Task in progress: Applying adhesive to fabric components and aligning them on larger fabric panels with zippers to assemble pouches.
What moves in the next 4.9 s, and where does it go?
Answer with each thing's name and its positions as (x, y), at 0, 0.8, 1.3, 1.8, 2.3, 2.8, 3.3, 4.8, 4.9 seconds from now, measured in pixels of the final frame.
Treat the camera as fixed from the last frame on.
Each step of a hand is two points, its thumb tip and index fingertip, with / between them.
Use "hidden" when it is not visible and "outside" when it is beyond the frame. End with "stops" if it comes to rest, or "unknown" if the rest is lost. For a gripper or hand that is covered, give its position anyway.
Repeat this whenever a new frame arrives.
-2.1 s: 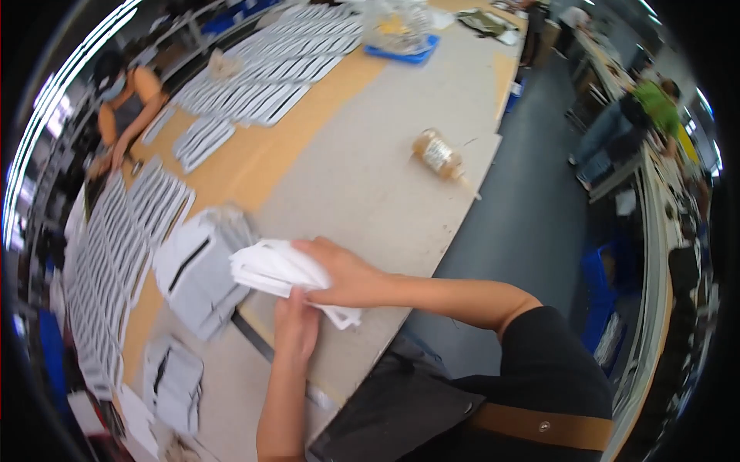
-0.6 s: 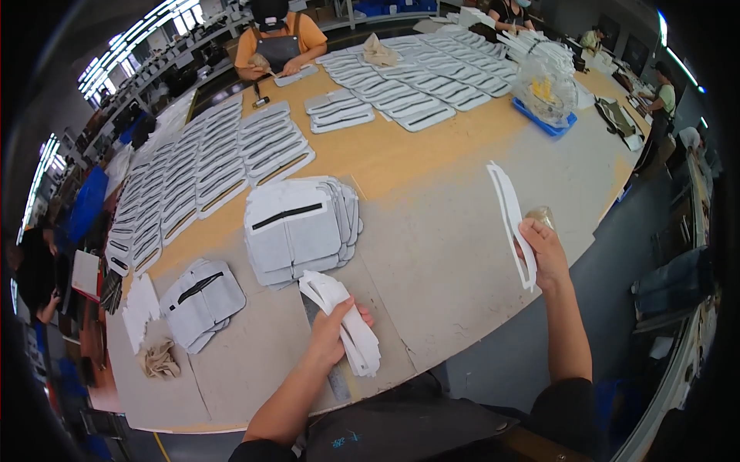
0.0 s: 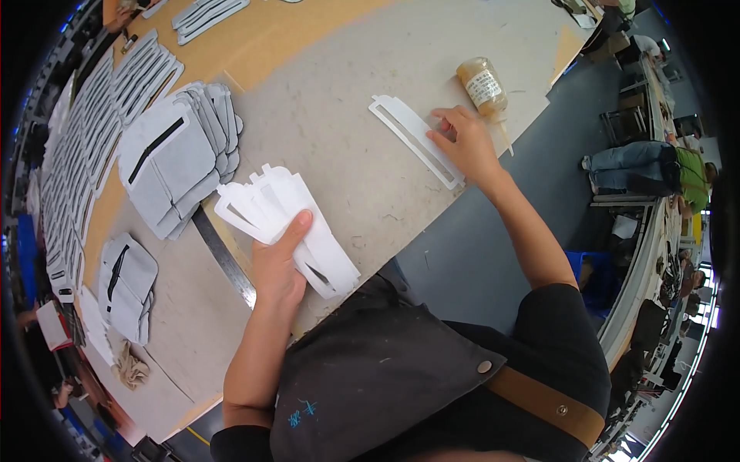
stack of white slotted fabric strips: (286, 229) (297, 226) (270, 229) (266, 231) (271, 233) (268, 227) (228, 242) (265, 92) (265, 92)
white slotted fabric strip: hidden (338, 208) (361, 162) (393, 161) (374, 161) stops
white slotted fabric strip: hidden hidden hidden hidden (358, 167) (340, 179) (340, 179) (351, 183) (350, 183)
left hand: (307, 212)/(288, 192) (327, 209)/(325, 196) (307, 220)/(302, 198) (292, 216)/(275, 202) (304, 201)/(305, 194) (317, 202)/(310, 196) (245, 207)/(255, 209) (317, 134)/(310, 128) (317, 135)/(310, 129)
right hand: (431, 127)/(435, 120) (358, 205)/(358, 208) (419, 124)/(413, 143) (412, 152)/(412, 152) (378, 180)/(381, 188) (352, 243)/(360, 231) (358, 225)/(372, 224) (389, 210)/(388, 199) (389, 209)/(388, 198)

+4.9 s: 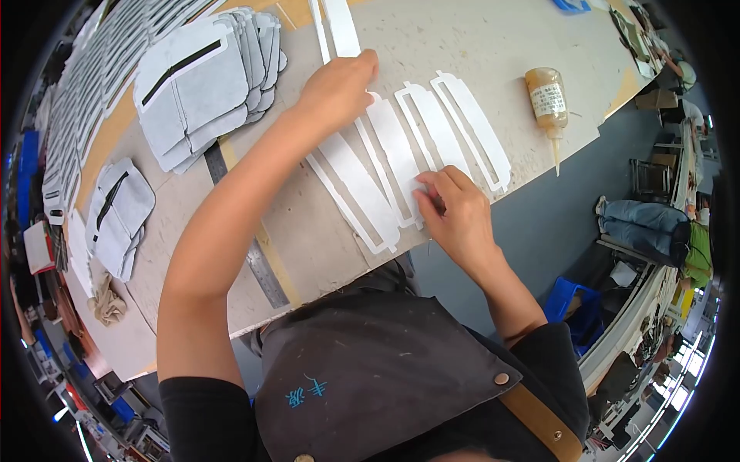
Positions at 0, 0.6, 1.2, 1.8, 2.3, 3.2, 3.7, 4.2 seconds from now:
amber glue bottle with nozzle: (548, 99) (548, 99) (548, 99) (548, 99) (548, 99) (474, 51) (410, 44) (401, 47)
left hand: (369, 96)/(363, 88) (324, 134)/(322, 123) (330, 126)/(332, 110) (405, 136)/(388, 79) (427, 254)/(440, 184) (322, 180)/(320, 157) (333, 190)/(329, 160) (337, 190)/(334, 159)
right hand: (425, 194)/(428, 183) (426, 184)/(426, 169) (420, 207)/(406, 190) (452, 103)/(447, 66) (468, 136)/(460, 89) (498, 39)/(476, 23) (417, 38)/(416, 25) (406, 43)/(407, 27)

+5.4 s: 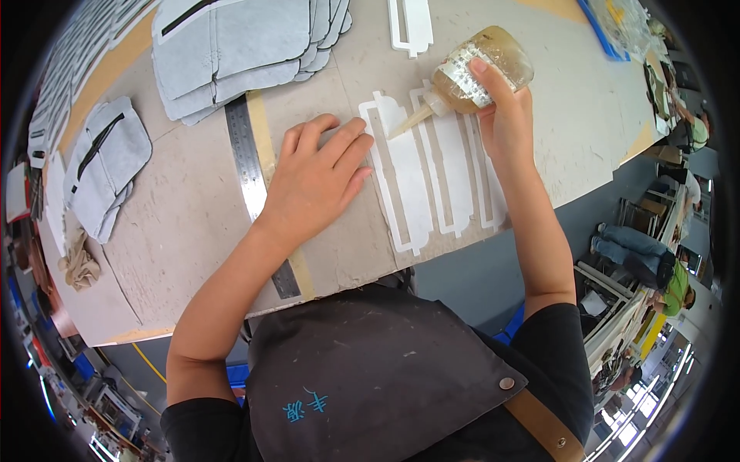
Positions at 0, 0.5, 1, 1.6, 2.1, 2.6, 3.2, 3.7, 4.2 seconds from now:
amber glue bottle with nozzle: (482, 72) (492, 139) (517, 160) (496, 67) (472, 71) (483, 142) (505, 187) (528, 103) (510, 90)
left hand: (359, 174)/(366, 141) (353, 166)/(361, 135) (349, 163)/(357, 133) (353, 191)/(364, 158) (356, 192)/(366, 160) (351, 185)/(363, 157) (347, 180)/(360, 154) (347, 182)/(360, 156) (349, 187)/(361, 161)
right hand: (476, 62)/(473, 45) (481, 128)/(475, 105) (534, 142)/(493, 115) (486, 57)/(486, 43) (461, 64)/(461, 52) (469, 134)/(467, 109) (482, 185)/(484, 153) (523, 93)/(517, 69) (502, 82)/(499, 63)

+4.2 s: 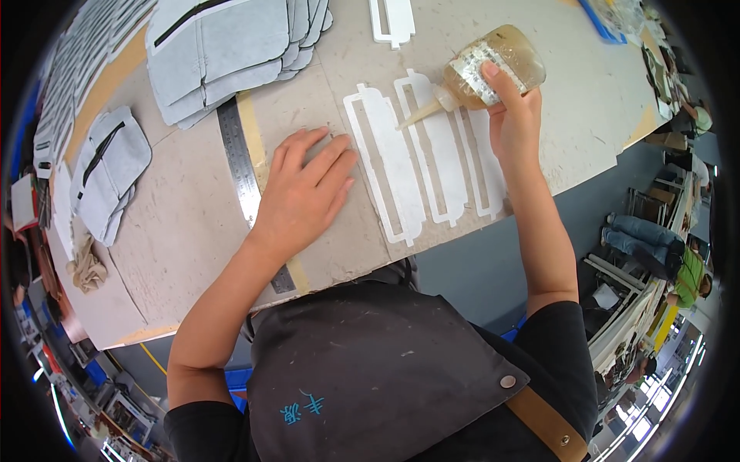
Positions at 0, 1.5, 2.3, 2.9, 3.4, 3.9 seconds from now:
amber glue bottle with nozzle: (493, 69) (509, 64) (524, 150) (505, 47) (499, 64) (512, 129)
left hand: (342, 181)/(352, 155) (334, 185)/(345, 156) (327, 179)/(341, 152) (334, 185)/(345, 156) (336, 185)/(347, 157) (333, 178)/(344, 151)
right hand: (488, 65)/(485, 47) (505, 55)/(504, 41) (525, 143)/(516, 119) (500, 37)/(499, 28) (493, 56)/(494, 46) (504, 127)/(501, 103)

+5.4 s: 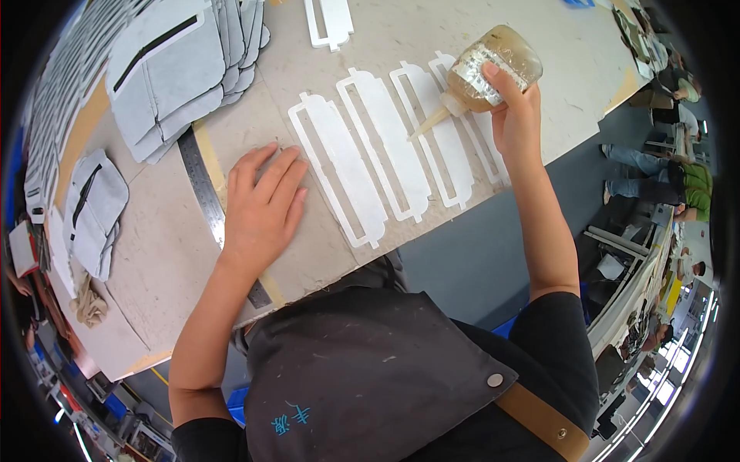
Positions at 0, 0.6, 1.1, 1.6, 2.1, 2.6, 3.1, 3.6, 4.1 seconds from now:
amber glue bottle with nozzle: (493, 72) (524, 83) (493, 24) (508, 63) (526, 122) (520, 60) (489, 39) (507, 83) (519, 133)
right hand: (488, 65)/(483, 49) (528, 76)/(513, 61) (487, 19)/(491, 4) (504, 56)/(497, 42) (520, 120)/(515, 96) (523, 56)/(517, 40) (489, 33)/(487, 21) (502, 78)/(499, 59) (513, 131)/(510, 104)

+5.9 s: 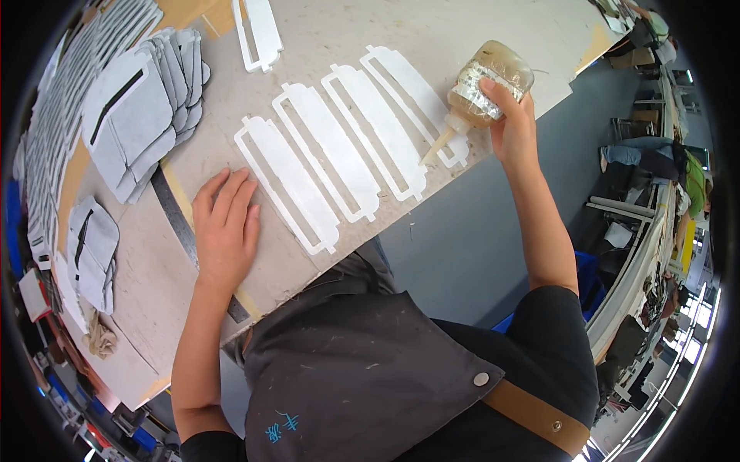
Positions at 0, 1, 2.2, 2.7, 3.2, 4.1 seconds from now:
amber glue bottle with nozzle: (489, 85) (459, 8) (486, 40) (514, 77) (528, 94) (456, 14)
right hand: (484, 80)/(479, 61) outside (480, 33)/(478, 22) (509, 69)/(505, 54) (525, 83)/(517, 68) (449, 6)/outside

